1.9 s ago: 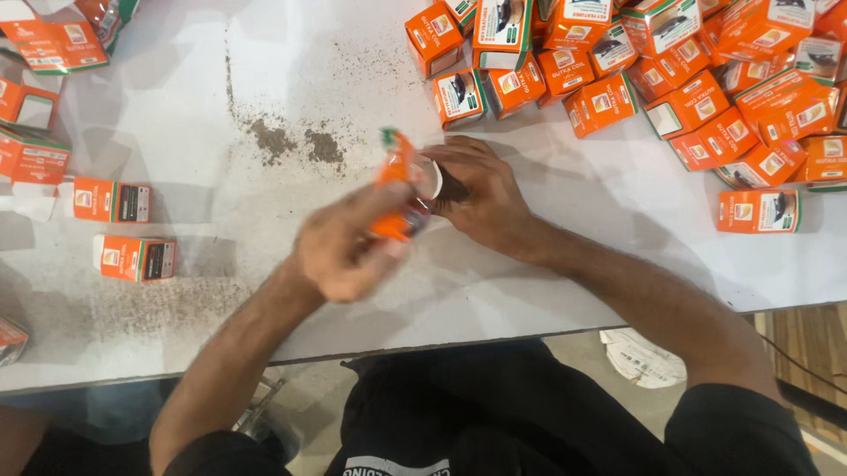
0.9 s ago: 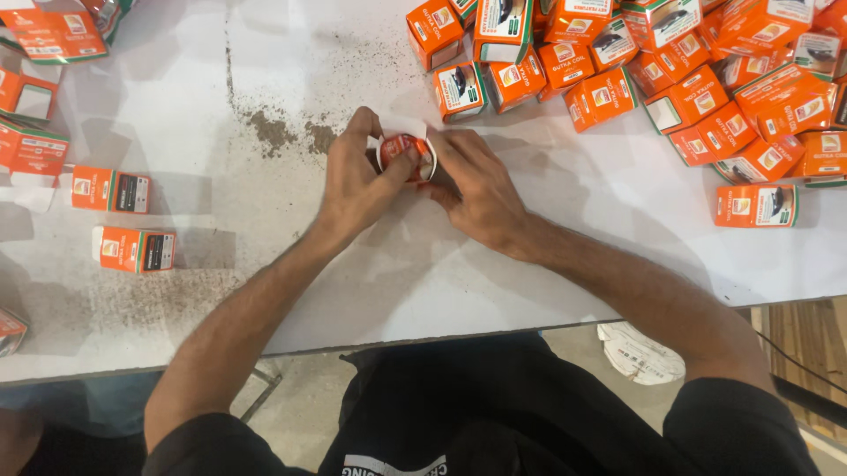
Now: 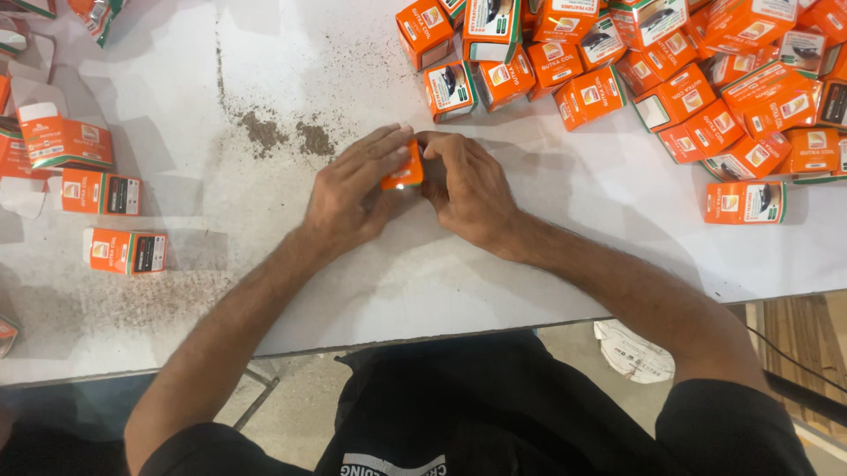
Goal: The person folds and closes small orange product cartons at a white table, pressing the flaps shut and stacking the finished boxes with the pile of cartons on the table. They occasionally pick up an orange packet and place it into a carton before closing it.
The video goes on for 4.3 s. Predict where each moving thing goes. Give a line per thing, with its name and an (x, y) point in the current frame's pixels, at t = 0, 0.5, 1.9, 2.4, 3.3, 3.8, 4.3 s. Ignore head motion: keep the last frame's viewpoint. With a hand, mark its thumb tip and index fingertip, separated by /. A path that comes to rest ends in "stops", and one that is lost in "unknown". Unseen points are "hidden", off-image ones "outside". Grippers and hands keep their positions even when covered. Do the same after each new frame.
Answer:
orange product carton: hidden hidden (44, 124) (249, 96) (406, 157) (383, 159) (389, 159)
left hand: (413, 198)/(403, 157) (418, 205)/(408, 178) (280, 353)/(245, 285) unknown
right hand: (423, 187)/(432, 150) (427, 186)/(423, 135) (118, 135)/(55, 137) (256, 112)/(236, 43) (412, 197)/(401, 145) (401, 190)/(406, 135) (403, 188)/(398, 156)

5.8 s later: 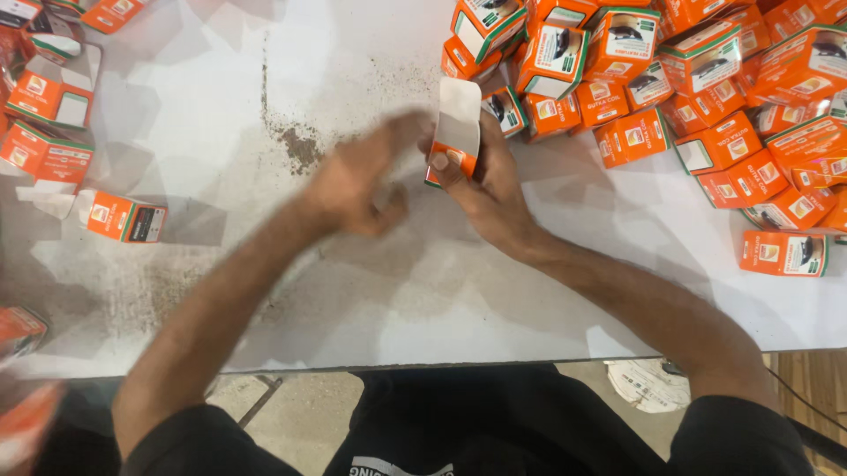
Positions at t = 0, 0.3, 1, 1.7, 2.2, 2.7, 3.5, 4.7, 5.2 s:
orange product carton: (453, 143) (416, 183) (427, 180) (414, 184) (416, 189) (417, 194) (423, 192) (415, 189) hidden
right hand: (438, 168)/(445, 120) (412, 211)/(419, 149) (435, 225)/(436, 172) (429, 218)/(424, 175) (430, 217)/(431, 191) (438, 216)/(452, 181) (433, 216)/(446, 179) (424, 216)/(441, 175) (431, 153)/(461, 75)

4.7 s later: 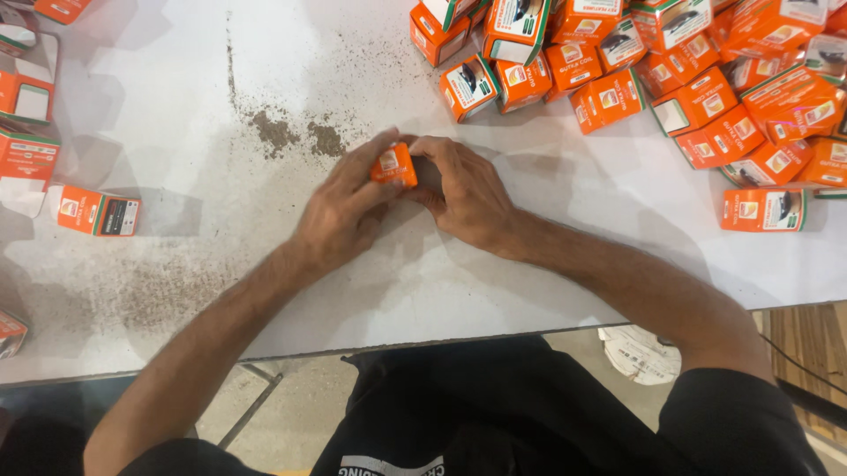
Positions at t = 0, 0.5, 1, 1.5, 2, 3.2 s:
orange product carton: hidden hidden (345, 15) (404, 134) (407, 147) (392, 151)
orange packet: hidden hidden hidden (380, 45) (399, 162) (386, 144)
left hand: (387, 189)/(398, 179) outside (314, 10)/outside (374, 38)/(372, 11) (400, 178)/(403, 155) (388, 148)/(378, 132)
right hand: (406, 194)/(419, 150) (409, 129)/(434, 46) (404, 140)/(437, 46) (407, 166)/(411, 105) (415, 182)/(409, 128) (407, 181)/(404, 138)

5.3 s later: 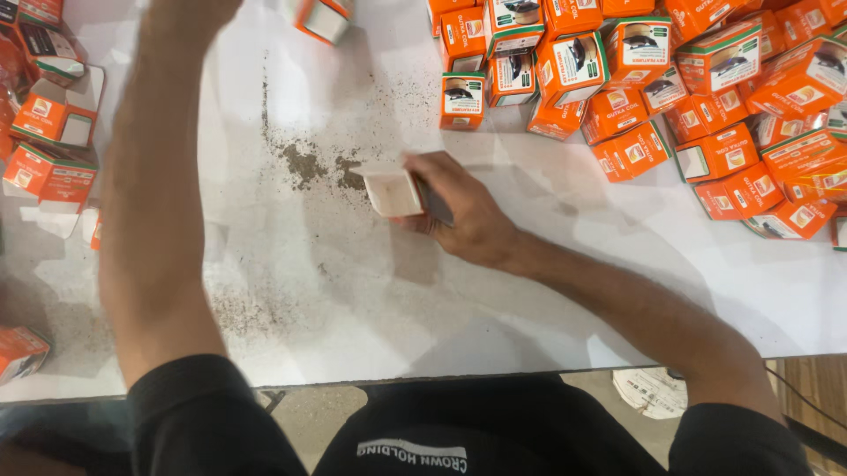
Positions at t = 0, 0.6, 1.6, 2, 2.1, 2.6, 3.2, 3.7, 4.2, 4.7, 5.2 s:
orange product carton: (400, 194) (431, 198) (400, 188) (398, 183) (405, 181) (411, 192) (447, 128) hidden hidden hidden hidden
orange packet: hidden (391, 206) (405, 188) (399, 181) (402, 182) hidden hidden hidden hidden hidden hidden
orange product carton: hidden hidden hidden hidden hidden hidden hidden (475, 116) (424, 186) (424, 188) (433, 198)
orange packet: hidden hidden hidden hidden hidden hidden hidden hidden (387, 14) (284, 162) (422, 196)
left hand: (251, 33)/outside (375, 236)/(373, 232) (397, 175)/(369, 148) (403, 173)/(407, 156) (382, 184)/(404, 162) (407, 211)/(409, 181) (376, 113)/(377, 79) (413, 110)/(433, 86) (374, 50)/(375, 10) (285, 157)/(283, 132) (406, 212)/(411, 203)
right hand: (408, 221)/(411, 150) (415, 226)/(420, 176) (415, 222)/(417, 161) (419, 211)/(418, 174) (419, 210)/(417, 178) (431, 210)/(441, 171) (449, 145)/(479, 101) (452, 155)/(482, 91) (434, 220)/(428, 162) (426, 222)/(431, 165) (425, 221)/(425, 174)

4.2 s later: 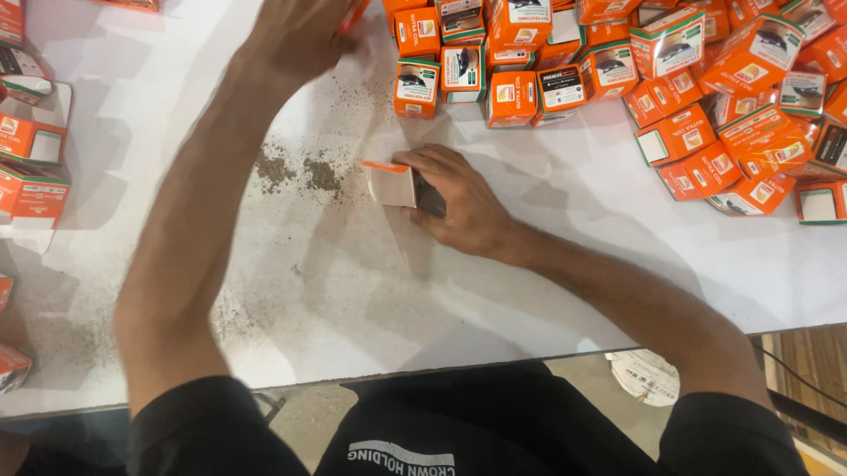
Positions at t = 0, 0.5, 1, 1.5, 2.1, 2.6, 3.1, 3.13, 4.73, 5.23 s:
orange product carton: (397, 184) (396, 185) (407, 194) (382, 178) (390, 180) (384, 177) (388, 176) (389, 175) (488, 24) (490, 27)
orange packet: (352, 16) (258, 168) (391, 192) (371, 182) (396, 183) (384, 180) (385, 179) (386, 177) hidden hidden
left hand: (342, 52)/(339, 13) (259, 163)/(256, 138) (377, 210)/(379, 200) (375, 175)/(346, 142) (385, 176)/(378, 167) (376, 163)/(372, 165) (379, 163)/(385, 163) (377, 162)/(383, 164) (315, 51)/(301, 11) (381, 145)/(388, 123)
right hand: (410, 216)/(399, 159) (401, 219)/(401, 162) (400, 218)/(396, 171) (401, 212)/(390, 158) (407, 215)/(393, 158) (402, 205)/(390, 168) (407, 202)/(401, 175) (406, 202)/(401, 175) (426, 132)/(465, 81) (420, 157)/(432, 90)

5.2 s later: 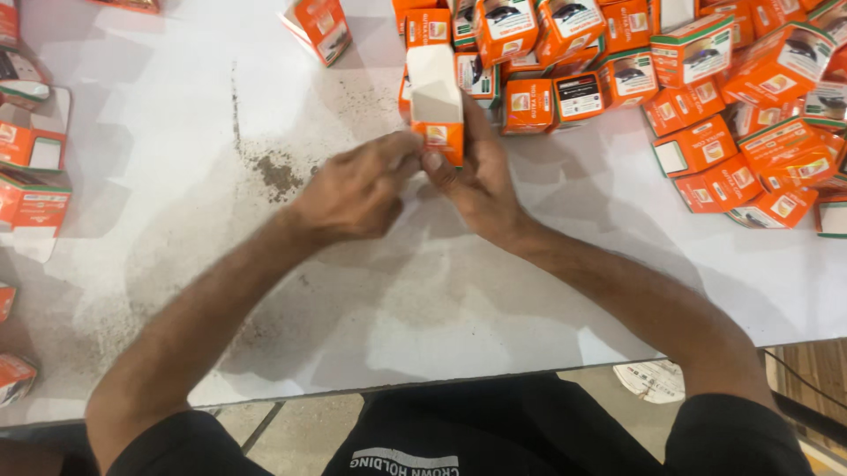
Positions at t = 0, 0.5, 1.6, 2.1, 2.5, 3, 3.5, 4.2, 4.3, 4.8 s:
orange product carton: (435, 108) (403, 185) (386, 178) (389, 184) (394, 192) (398, 184) hidden hidden hidden hidden
orange product carton: (29, 143) (29, 143) (29, 143) (29, 143) (29, 143) (29, 143) (131, 111) (358, 188) (363, 190) (374, 182)
orange packet: hidden hidden hidden hidden hidden hidden hidden (155, 91) (212, 106) (375, 183)
right hand: (429, 163)/(441, 92) (406, 213)/(408, 159) (406, 215)/(412, 150) (411, 208)/(393, 172) (422, 207)/(422, 174) (415, 208)/(409, 163) (375, 216)/(374, 151) (374, 208)/(376, 151) (383, 209)/(386, 152) (397, 209)/(383, 156)

